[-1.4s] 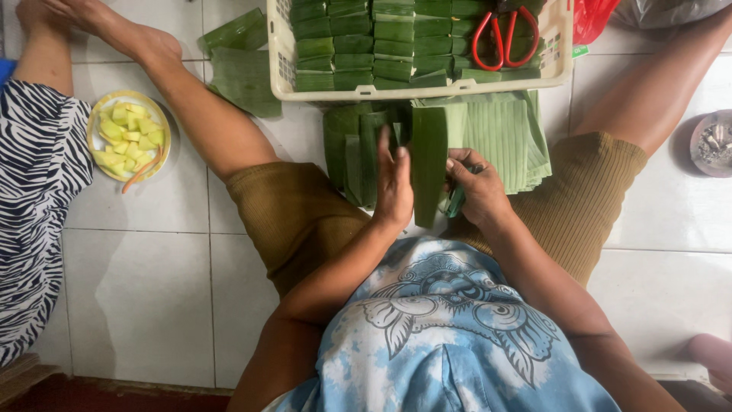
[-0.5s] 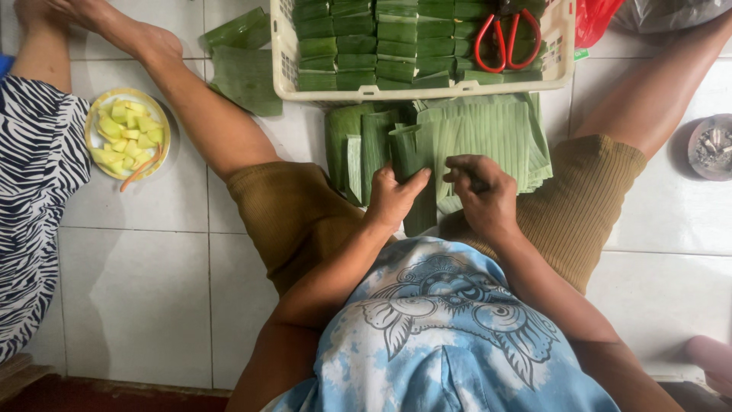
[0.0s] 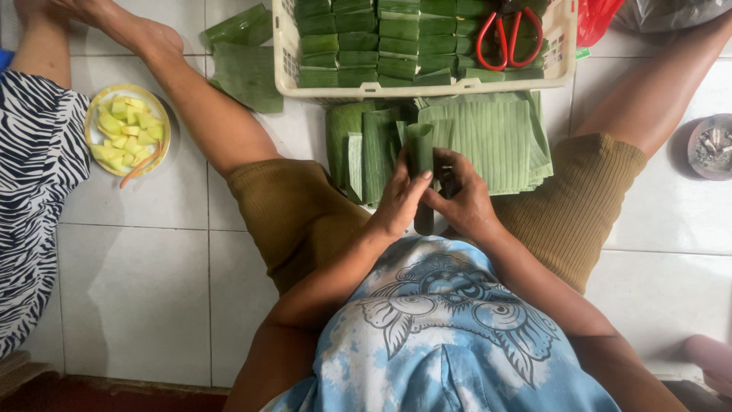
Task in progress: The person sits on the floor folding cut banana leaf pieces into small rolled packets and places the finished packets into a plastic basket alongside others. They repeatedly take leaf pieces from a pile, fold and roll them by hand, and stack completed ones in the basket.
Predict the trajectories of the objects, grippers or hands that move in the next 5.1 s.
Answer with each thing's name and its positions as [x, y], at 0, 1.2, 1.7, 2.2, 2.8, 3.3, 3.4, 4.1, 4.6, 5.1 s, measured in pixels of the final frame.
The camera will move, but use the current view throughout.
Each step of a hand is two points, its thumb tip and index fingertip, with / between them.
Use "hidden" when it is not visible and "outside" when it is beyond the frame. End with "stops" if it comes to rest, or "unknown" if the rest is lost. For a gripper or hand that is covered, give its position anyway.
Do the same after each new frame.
banana leaf piece: [421, 177] [426, 224] [428, 225] [432, 227] [431, 223] [405, 213] [404, 214] [400, 222] [401, 231] [408, 223]
teal stapler: hidden [458, 220] hidden hidden hidden hidden [455, 197] [445, 203] [443, 206] [464, 200]
left hand: [428, 173]/[424, 140] [420, 188]/[421, 180] [418, 183]/[422, 178] [425, 180]/[429, 178] [419, 176]/[435, 180] [404, 164]/[417, 177] [404, 166]/[415, 179] [423, 187]/[421, 184] [428, 196]/[426, 194] [411, 178]/[429, 190]
right hand: [423, 191]/[437, 152] [437, 180]/[440, 180] [435, 189]/[436, 182] [442, 188]/[440, 182] [442, 178]/[443, 177] [433, 211]/[435, 190] [443, 207]/[443, 182] [432, 216]/[441, 176] [432, 215]/[443, 194] [455, 179]/[455, 142]

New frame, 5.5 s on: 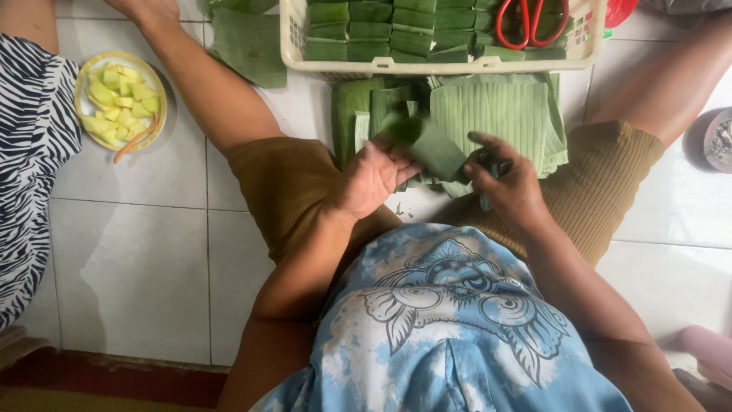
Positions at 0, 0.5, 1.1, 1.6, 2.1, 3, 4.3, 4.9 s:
banana leaf piece: [429, 147] [440, 199] [433, 223] [434, 222] [434, 225] [422, 213] [405, 196] [410, 182]
teal stapler: [488, 181] hidden hidden hidden hidden [453, 207] [494, 135] [494, 135]
red-handled scissors: [531, 16] [531, 16] [531, 16] [531, 16] [531, 16] [531, 16] [531, 16] [548, 3]
left hand: [382, 146]/[419, 123] [444, 207]/[443, 175] [424, 208]/[431, 200] [435, 207]/[425, 189] [438, 210]/[430, 202] [427, 181]/[431, 186] [397, 168]/[406, 172] [397, 155]/[414, 154]
right hand: [467, 169]/[471, 138] [460, 192]/[458, 176] [448, 195]/[444, 191] [443, 213]/[444, 201] [447, 211]/[449, 198] [438, 223]/[449, 181] [487, 119]/[503, 94] [531, 12]/[556, 10]

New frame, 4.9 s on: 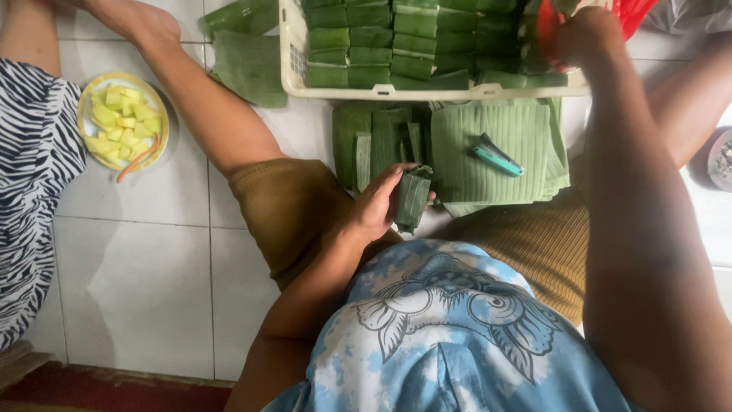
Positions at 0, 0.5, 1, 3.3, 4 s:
banana leaf piece: [412, 198] [414, 213] [411, 231] hidden hidden
red-handled scissors: [550, 27] [478, 230] [467, 246] [537, 21] [537, 21]
left hand: [399, 171]/[416, 170] [415, 190]/[426, 185] [417, 207]/[423, 212] [375, 159]/[335, 130] [361, 140]/[350, 137]
right hand: [533, 28]/[558, 25] [480, 244]/[500, 220] [462, 248]/[476, 229] [401, 29]/[398, 4] [422, 166]/[420, 154]

